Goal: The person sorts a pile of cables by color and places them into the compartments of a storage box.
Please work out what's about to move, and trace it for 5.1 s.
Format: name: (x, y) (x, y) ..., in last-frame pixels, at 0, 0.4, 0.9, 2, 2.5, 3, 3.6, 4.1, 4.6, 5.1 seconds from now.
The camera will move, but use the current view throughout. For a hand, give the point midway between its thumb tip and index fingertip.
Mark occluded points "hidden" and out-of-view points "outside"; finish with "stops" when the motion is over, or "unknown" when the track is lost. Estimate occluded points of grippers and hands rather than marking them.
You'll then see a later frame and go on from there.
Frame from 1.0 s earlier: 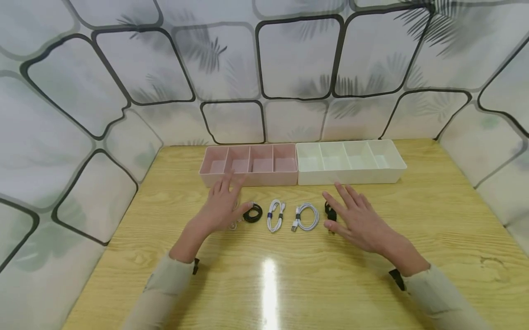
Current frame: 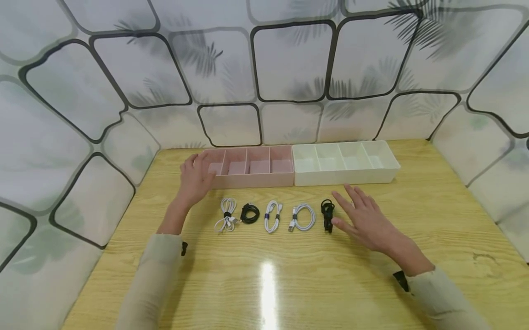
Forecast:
small white cable bundle with black tie: hidden (354, 210) (354, 210) (354, 210) (357, 209) (356, 208) (346, 206) (336, 199) (322, 189) (306, 174)
left hand: (211, 163) (201, 159) (200, 164) stops
right hand: (333, 206) (343, 204) (345, 204) (351, 204) (354, 206) (357, 205) (346, 202) (337, 195) (323, 187) (305, 173)

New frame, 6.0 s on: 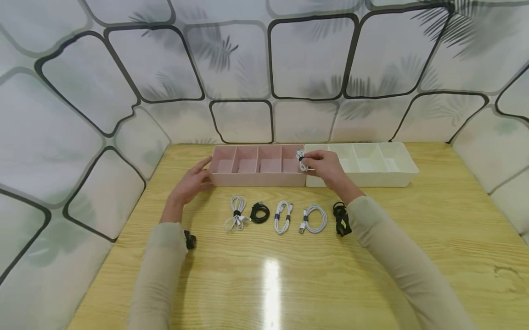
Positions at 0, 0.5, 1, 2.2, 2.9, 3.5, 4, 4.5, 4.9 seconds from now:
small white cable bundle with black tie: (302, 160) (301, 159) (295, 168) (290, 172) stops
right hand: (303, 158) (303, 156) (304, 156) (309, 157) (317, 169) (316, 183) (312, 199) (311, 205) (312, 205)

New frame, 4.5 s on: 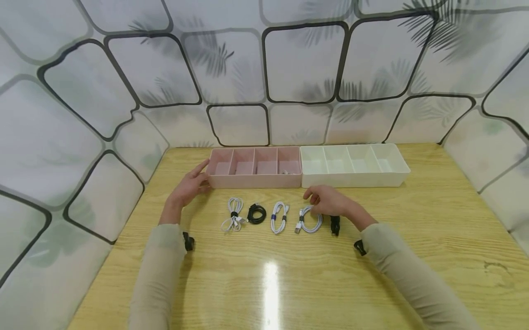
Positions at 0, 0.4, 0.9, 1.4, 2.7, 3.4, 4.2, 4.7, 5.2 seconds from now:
round coiled white USB cable: (309, 219) (309, 219) (308, 219) (308, 214) (305, 199) (297, 187) (289, 167) (279, 163) (273, 164)
right hand: (306, 205) (308, 206) (309, 209) (309, 204) (307, 186) (300, 176) (297, 160) (287, 156) (280, 157)

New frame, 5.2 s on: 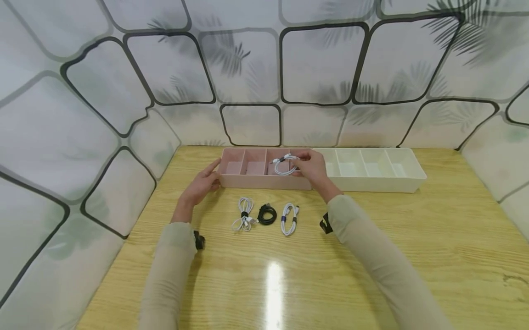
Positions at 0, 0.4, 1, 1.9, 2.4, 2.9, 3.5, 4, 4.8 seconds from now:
right hand: (292, 158) (288, 160) (289, 161) (295, 159) (296, 163) (295, 172) (299, 179) (301, 188) (300, 205)

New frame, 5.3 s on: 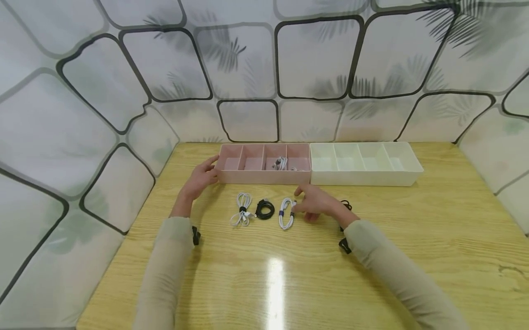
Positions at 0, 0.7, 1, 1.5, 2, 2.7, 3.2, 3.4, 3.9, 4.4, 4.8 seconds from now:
oval white cable with two ties: (287, 214) (287, 215) (289, 217) (290, 217) (289, 212) (283, 200) (271, 176) (266, 169) (260, 162) stops
right hand: (293, 203) (291, 208) (294, 209) (295, 205) (293, 197) (288, 188) (279, 171) (277, 164) (270, 157) (266, 155) (262, 156)

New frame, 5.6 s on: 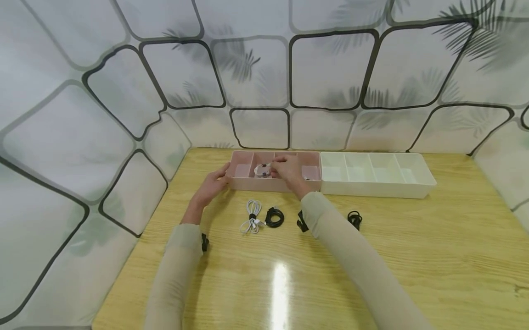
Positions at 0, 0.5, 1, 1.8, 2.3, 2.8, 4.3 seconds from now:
right hand: (271, 162) (272, 161) (274, 159) (274, 174) (271, 188) (259, 199) (241, 221)

